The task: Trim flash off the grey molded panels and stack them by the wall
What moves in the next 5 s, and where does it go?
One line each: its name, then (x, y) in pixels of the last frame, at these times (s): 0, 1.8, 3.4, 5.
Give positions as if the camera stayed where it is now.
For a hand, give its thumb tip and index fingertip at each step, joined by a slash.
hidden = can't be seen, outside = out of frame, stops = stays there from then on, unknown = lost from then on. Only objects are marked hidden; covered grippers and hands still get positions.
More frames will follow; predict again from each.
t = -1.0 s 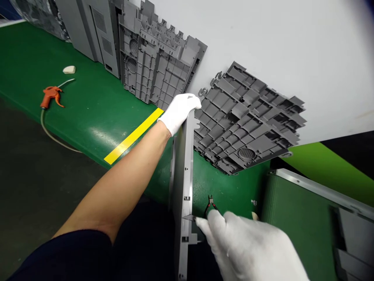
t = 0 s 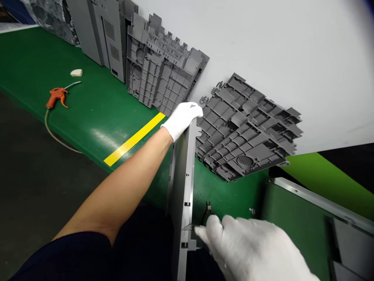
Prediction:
grey molded plastic panel: (184, 199) (183, 191) (183, 184) (184, 155)
silver utility knife: (190, 228) (213, 143) (190, 122) hidden
left hand: (202, 113)/(196, 118) (203, 100)/(189, 116) (197, 101)/(190, 113) unknown
right hand: (213, 239)/(216, 241) (225, 147)/(222, 169) (194, 123)/(209, 133) (241, 205)/(226, 209)

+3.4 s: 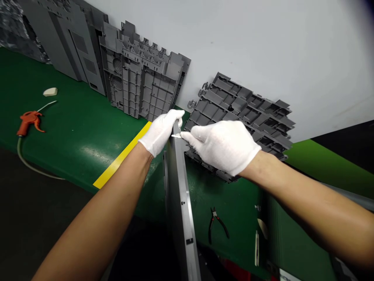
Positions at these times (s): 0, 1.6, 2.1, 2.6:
grey molded plastic panel: (181, 211) (178, 173) (179, 194) (180, 220)
silver utility knife: (178, 136) hidden (286, 198) (196, 202)
right hand: (182, 138)/(201, 143) (248, 216)/(233, 221) (282, 216)/(297, 242) (210, 214)/(220, 246)

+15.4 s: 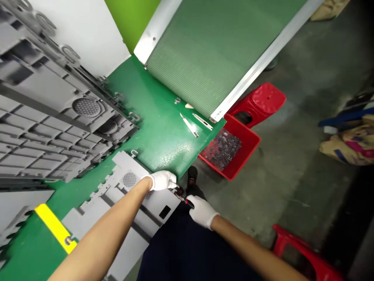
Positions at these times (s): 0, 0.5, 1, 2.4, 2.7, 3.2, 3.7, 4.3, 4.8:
grey molded plastic panel: (120, 219) (120, 219) (121, 216) (120, 218) (120, 219) (119, 219) (121, 220) (125, 211) (123, 223)
red and black cutting pliers: (184, 198) (184, 196) (184, 197) (182, 194) (182, 191) (183, 194) (187, 189) (195, 188) (170, 178)
left hand: (177, 187)/(172, 189) (178, 188)/(172, 188) (178, 187)/(173, 188) (174, 188)/(172, 187) (173, 186)/(171, 186) (173, 186)/(170, 185) (180, 179)/(179, 179) (126, 150)/(125, 152) (150, 155)/(145, 159)
right hand: (193, 210)/(188, 205) (193, 205)/(189, 201) (193, 205)/(188, 201) (187, 197)/(189, 196) (190, 195)/(190, 194) (188, 199)/(188, 196) (189, 194)/(192, 195) (194, 193)/(196, 196) (168, 181)/(172, 186)

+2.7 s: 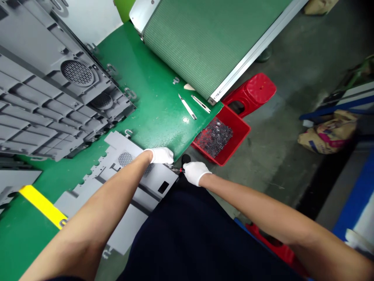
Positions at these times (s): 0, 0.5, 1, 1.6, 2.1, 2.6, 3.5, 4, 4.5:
grey molded plastic panel: (117, 195) (117, 194) (120, 192) (121, 189) (120, 198) (123, 196) (126, 196) (125, 197) (123, 198)
red and black cutting pliers: (179, 170) (179, 172) (183, 169) (191, 167) (167, 157) (141, 146) stops
left hand: (170, 164)/(169, 164) (170, 163)/(167, 163) (178, 157)/(177, 157) (121, 128)/(119, 131) (146, 134)/(141, 139) (142, 134)/(137, 140) (140, 135)/(135, 141) stops
right hand: (186, 173)/(186, 173) (184, 176)/(183, 175) (185, 172)/(187, 174) (190, 171)/(191, 175) (165, 160)/(169, 165) (139, 146)/(148, 155) (137, 146)/(149, 154) stops

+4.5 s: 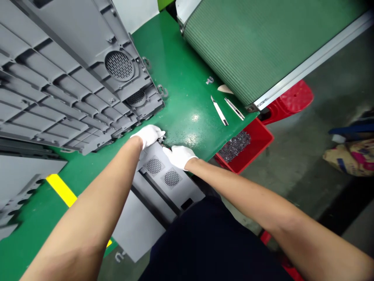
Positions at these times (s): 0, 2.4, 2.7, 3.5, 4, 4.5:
grey molded plastic panel: (146, 201) (154, 188) (151, 186) stops
red and black cutting pliers: (165, 147) (212, 173) (211, 168) (211, 169) (208, 165) (207, 164)
left hand: (166, 134)/(160, 140) (113, 165)/(112, 169) (216, 158)/(202, 163) (215, 156)/(201, 161) (212, 158)/(203, 161) (210, 158)/(203, 161)
right hand: (163, 148)/(172, 154) (216, 174)/(218, 181) (212, 170)/(214, 175) (214, 169)/(214, 176) (211, 173)/(212, 172) (208, 168)/(211, 172)

